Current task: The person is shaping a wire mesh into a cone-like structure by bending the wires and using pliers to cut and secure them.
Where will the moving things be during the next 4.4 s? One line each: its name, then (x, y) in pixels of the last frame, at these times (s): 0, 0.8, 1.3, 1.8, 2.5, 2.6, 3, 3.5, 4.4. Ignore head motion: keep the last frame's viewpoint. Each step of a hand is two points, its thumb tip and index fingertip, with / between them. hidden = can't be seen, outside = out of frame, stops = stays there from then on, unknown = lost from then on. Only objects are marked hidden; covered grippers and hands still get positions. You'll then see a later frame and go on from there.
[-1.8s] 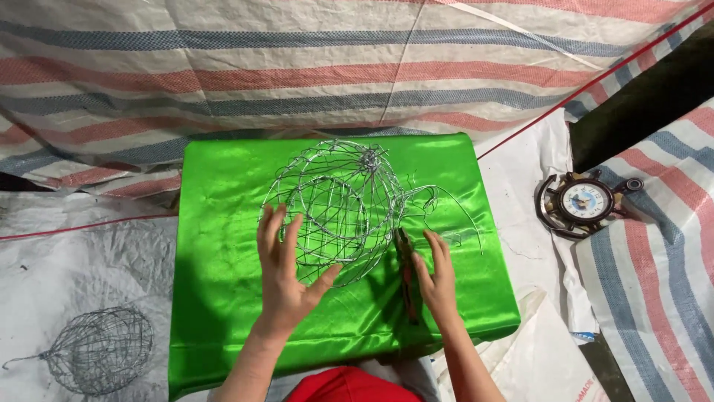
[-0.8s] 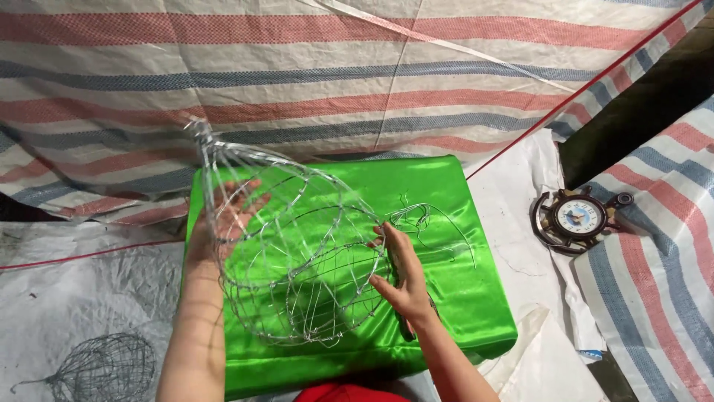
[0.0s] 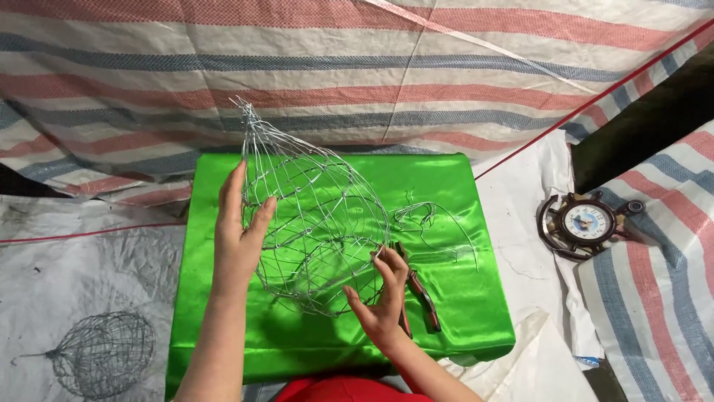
silver wire mesh cage: (315, 223) (314, 197) (303, 200) (304, 204) (297, 215) stops
left hand: (271, 202)/(243, 164) (290, 177)/(259, 136) (315, 243)/(290, 209) (310, 248)/(299, 220) (327, 251)/(315, 222) (325, 248)/(318, 223) (318, 248)/(319, 232) (312, 247)/(306, 222) (305, 240)/(290, 219)
right hand: (346, 286)/(373, 261) (345, 269)/(341, 256) (329, 274)/(324, 263) (363, 234)/(363, 216) (329, 238)/(320, 215) (330, 238)/(321, 216) (333, 235)/(323, 213) (331, 236)/(322, 211) (327, 238)/(322, 214)

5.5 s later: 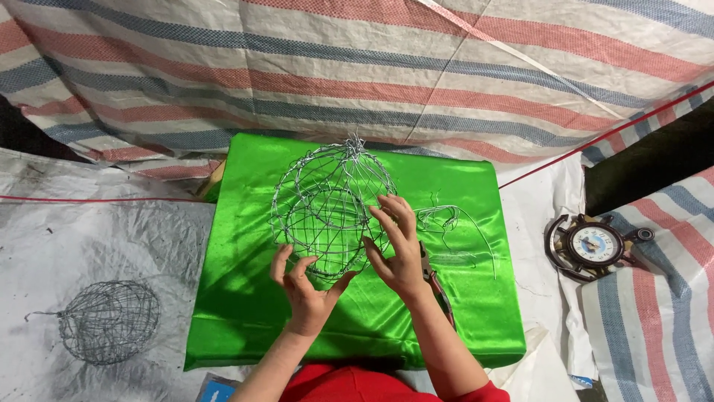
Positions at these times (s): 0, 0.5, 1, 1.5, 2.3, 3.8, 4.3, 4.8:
silver wire mesh cage: (334, 209) (336, 206) (336, 205) (336, 207) (336, 210) (336, 206) (340, 195) (346, 196)
left hand: (352, 274)/(314, 258) (368, 260)/(319, 223) (356, 253)/(320, 220) (358, 256)/(320, 222) (348, 219)/(344, 198) (353, 218)/(348, 202) (335, 208)/(319, 201) (333, 221)/(302, 197)
right hand: (366, 237)/(370, 210) (367, 250)/(362, 236) (351, 252)/(344, 240) (357, 234)/(354, 218) (352, 227)/(347, 220) (390, 220)/(384, 216) (338, 248)/(359, 218) (353, 233)/(359, 207)

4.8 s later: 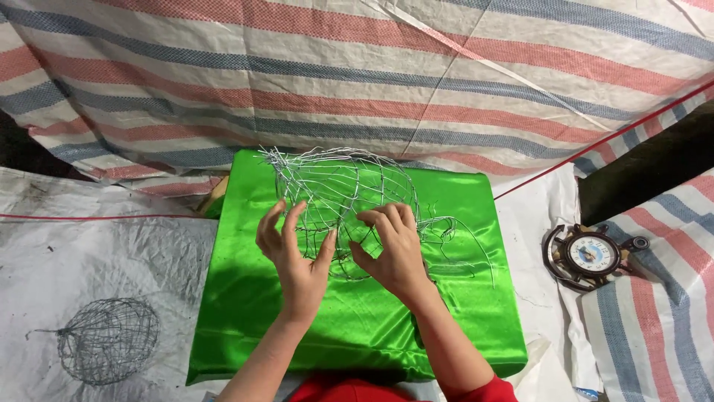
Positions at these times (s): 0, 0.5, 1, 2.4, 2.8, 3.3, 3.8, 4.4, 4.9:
silver wire mesh cage: (346, 205) (334, 202) (334, 201) (332, 193) (329, 191) (327, 192) (325, 190) (340, 197) (341, 200)
left hand: (334, 230)/(304, 206) (328, 212)/(340, 204) (320, 216)/(333, 204) (352, 224)/(332, 206) (369, 244)/(354, 239) (367, 243)/(352, 243) (367, 240)/(351, 237) (338, 269)/(289, 251) (295, 202)/(275, 166)
right hand: (353, 241)/(358, 216) (359, 256)/(374, 221) (347, 251)/(357, 228) (375, 243)/(395, 212) (374, 241)/(388, 217) (373, 240)/(377, 231) (400, 219)/(398, 200) (428, 202)/(419, 201) (391, 292)/(385, 264)

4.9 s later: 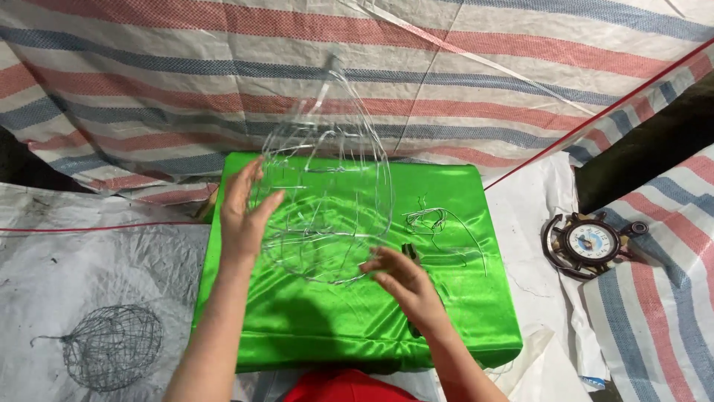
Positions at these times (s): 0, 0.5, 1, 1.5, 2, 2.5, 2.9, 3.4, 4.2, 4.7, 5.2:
silver wire mesh cage: (325, 190) (341, 212) (355, 214) stops
left hand: (280, 193)/(260, 160) (318, 174)/(317, 148) (362, 233)/(354, 204) (371, 219)/(362, 187) (366, 214)/(361, 187) (360, 208)/(361, 188) (362, 211)/(363, 192) (360, 213)/(360, 197) (362, 215)/(358, 190) (363, 280)/(361, 210) (373, 264)/(351, 195)
right hand: (378, 277)/(371, 250) (341, 282)/(335, 283) (374, 284)/(362, 284) (418, 227)/(404, 202) (392, 236)/(395, 216) (397, 231)/(393, 218) (390, 238)/(406, 196) (382, 233)/(389, 202) (403, 244)/(421, 205) (368, 272)/(406, 221) (378, 265)/(419, 213)

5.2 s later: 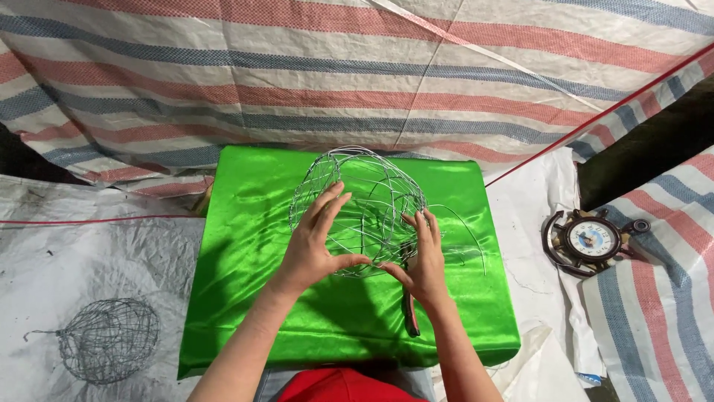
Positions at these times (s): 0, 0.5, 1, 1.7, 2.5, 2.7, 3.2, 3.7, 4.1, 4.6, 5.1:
silver wire mesh cage: (358, 211) (359, 211) (359, 212) (351, 211) (314, 216) (302, 231) (303, 239) (313, 235) stops
red-handled pliers: (409, 297) (409, 297) (409, 297) (409, 297) (409, 297) (409, 297) (409, 297) (416, 279) (450, 285) (385, 295) (380, 281)
left hand: (371, 265)/(349, 194) (378, 254)/(344, 189) (372, 282)/(345, 197) (326, 251)/(298, 209) (348, 250)/(333, 225) (337, 236)/(332, 226) (332, 242)/(337, 236) (336, 240)/(347, 224) (331, 241)/(347, 221) (334, 240)/(349, 221) (336, 236)/(349, 219)
right hand: (376, 265)/(419, 212) (380, 256)/(417, 212) (386, 254)/(416, 205) (373, 230)/(393, 174) (341, 223)/(375, 181) (337, 234)/(367, 191) (339, 247)/(365, 204) (402, 298)/(426, 271) (460, 300)/(440, 277) (388, 324)/(369, 322) (379, 301)/(370, 300)

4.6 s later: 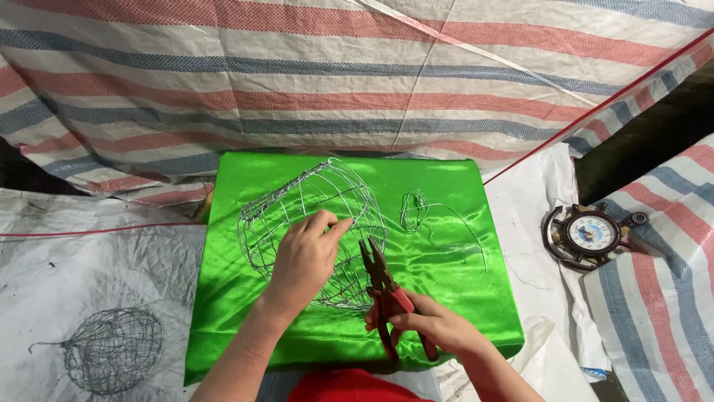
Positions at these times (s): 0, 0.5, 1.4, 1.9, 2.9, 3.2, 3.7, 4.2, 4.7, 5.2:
silver wire mesh cage: (315, 232) (315, 233) (312, 237) (310, 239) (303, 246) (300, 247) (304, 253) (303, 255) stops
red-handled pliers: (387, 290) (382, 277) (387, 284) (400, 280) (360, 301) (349, 310) (349, 330) (339, 333) (330, 336) (319, 331)
left hand: (335, 239)/(350, 219) (337, 235)/(349, 218) (332, 240)/(344, 221) (329, 241)/(341, 224) (316, 260)/(318, 249) (310, 265)/(310, 254) (315, 277)/(314, 263) (309, 277)/(308, 268) (292, 282)/(306, 270) (312, 295)/(306, 274)
right hand: (391, 320)/(373, 318) (382, 298)/(373, 297) (401, 296)/(379, 295) (410, 301)/(379, 285) (387, 322)/(344, 321) (376, 333)/(334, 328) (365, 370)/(333, 359) (350, 362)/(330, 362) (348, 384)/(304, 354) (330, 369)/(299, 341)

